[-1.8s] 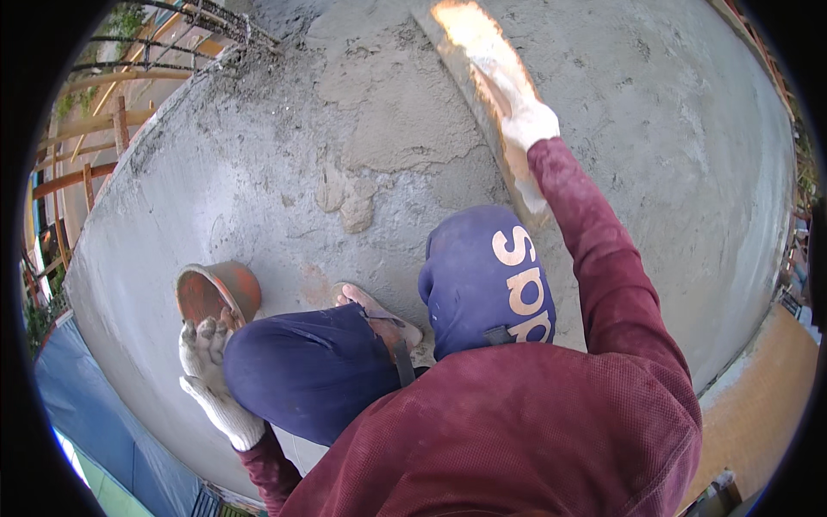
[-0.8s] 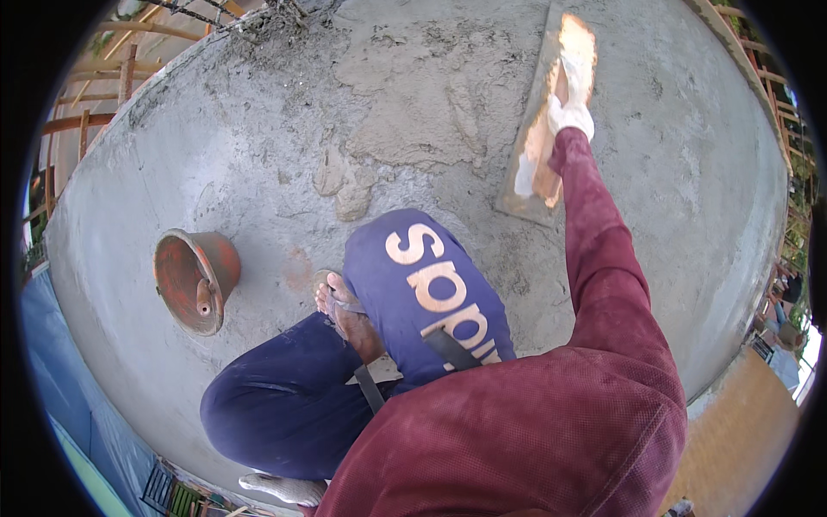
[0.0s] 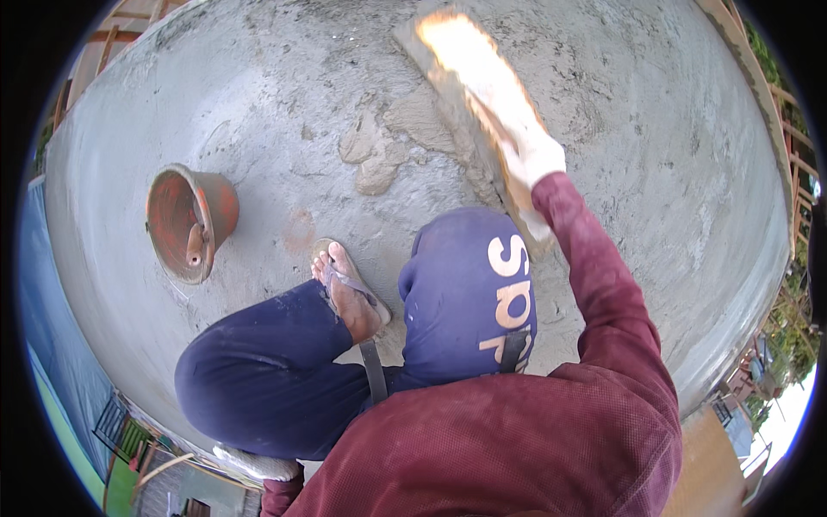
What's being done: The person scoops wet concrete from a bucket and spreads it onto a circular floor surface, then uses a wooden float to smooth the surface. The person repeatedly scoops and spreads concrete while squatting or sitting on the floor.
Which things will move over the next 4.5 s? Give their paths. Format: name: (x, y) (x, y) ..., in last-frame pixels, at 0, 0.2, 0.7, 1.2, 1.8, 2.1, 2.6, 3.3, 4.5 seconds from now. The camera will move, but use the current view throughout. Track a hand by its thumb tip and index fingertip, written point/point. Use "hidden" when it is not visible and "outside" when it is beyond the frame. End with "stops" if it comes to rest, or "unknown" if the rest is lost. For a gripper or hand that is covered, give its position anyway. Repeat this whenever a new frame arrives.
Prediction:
long wooden float: (488, 123) (504, 138) (475, 133) (543, 133) (597, 114) (580, 228) (578, 103) (491, 85) (445, 148)
left hand: (223, 442)/(217, 425) (242, 451)/(230, 438) (248, 446)/(241, 424) (192, 384)/(186, 366) (175, 308)/(176, 281) (174, 274)/(180, 241) (156, 307)/(170, 253) (100, 397)/(106, 299) unknown
right hand: (511, 139)/(508, 107) (526, 173)/(516, 139) (494, 159)/(472, 129) (552, 148)/(546, 115) (594, 117)/(607, 93) (579, 237)/(605, 217) (582, 117)/(594, 84) (498, 94)/(486, 55) (453, 154)/(445, 128)

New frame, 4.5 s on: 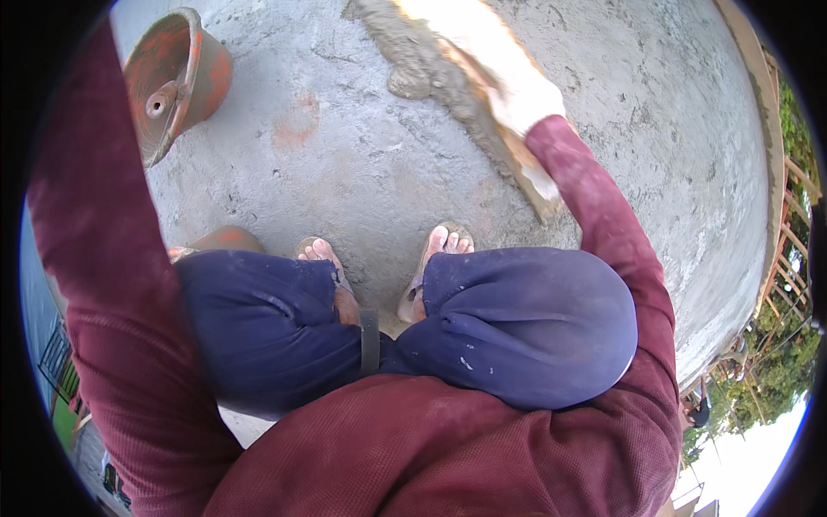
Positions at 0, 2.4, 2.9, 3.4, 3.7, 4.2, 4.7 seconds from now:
long wooden float: (488, 84) (567, 101) (576, 256) (514, 147) (538, 215) (599, 315) (528, 482)
orange bucket full of wet concrete: (220, 246) (220, 246) (220, 246) (220, 246) (220, 246) (220, 246) (197, 321)
right hand: (497, 92)/(493, 65) (552, 108)/(565, 76) (563, 269)/(593, 263) (520, 154)/(530, 117) (550, 270)/(560, 234) (589, 366)/(630, 326) (521, 507)/(556, 486)

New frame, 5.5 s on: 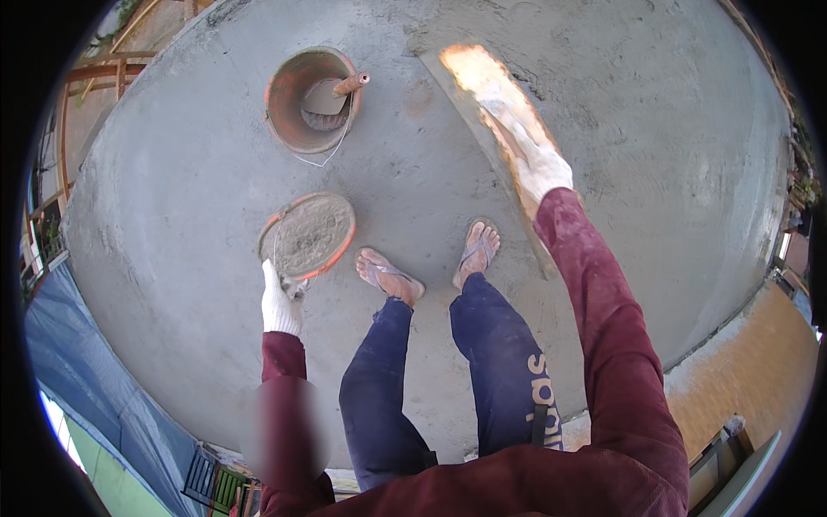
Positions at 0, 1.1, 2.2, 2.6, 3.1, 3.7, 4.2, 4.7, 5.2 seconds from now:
long wooden float: (504, 136) (507, 118) (535, 147) (550, 98) (578, 154) (533, 111) (544, 113) (554, 122) (563, 120)
orange bucket full of wet concrete: (308, 237) (338, 222) stops
left hand: (263, 261)/(279, 272) (427, 206)/(425, 173) (438, 181)/(429, 164) (461, 171)/(453, 156) (429, 165)/(423, 152) (430, 165)/(423, 151) (361, 121)/(345, 100) (324, 214)/(317, 206) (337, 243)/(329, 232)
right hand: (524, 161)/(518, 124) (516, 128)/(511, 104) (541, 161)/(550, 132) (560, 99)/(572, 80) (605, 147)/(610, 140) (544, 112)/(564, 95) (555, 115)/(562, 89) (557, 124)/(569, 100) (564, 116)/(576, 95)

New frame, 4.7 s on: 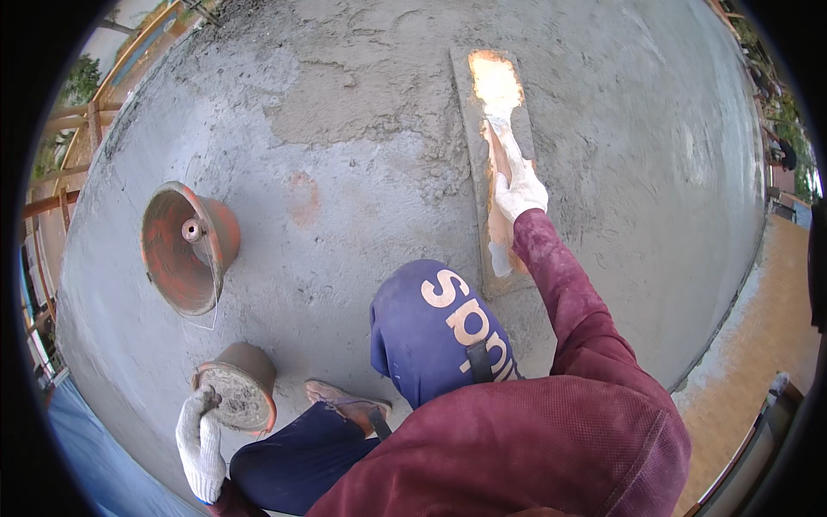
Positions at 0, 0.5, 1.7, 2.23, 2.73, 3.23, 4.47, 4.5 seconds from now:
long wooden float: (498, 165) (510, 157) (446, 182) (469, 147) (558, 186) (504, 159) (527, 182) (519, 173)
left hand: (208, 413)/(207, 393) (242, 429)/(237, 409) (250, 424)/(252, 406) (271, 413)/(263, 390) (258, 416)/(253, 394) (260, 408)/(260, 383) (274, 438)/(263, 411) (277, 437)/(265, 409)
right hand: (503, 166)/(510, 127) (509, 150)/(518, 115) (477, 212)/(476, 176) (477, 141)/(482, 102) (554, 183)/(589, 168) (510, 169)/(528, 140) (532, 189)/(543, 159) (520, 179)/(530, 146)

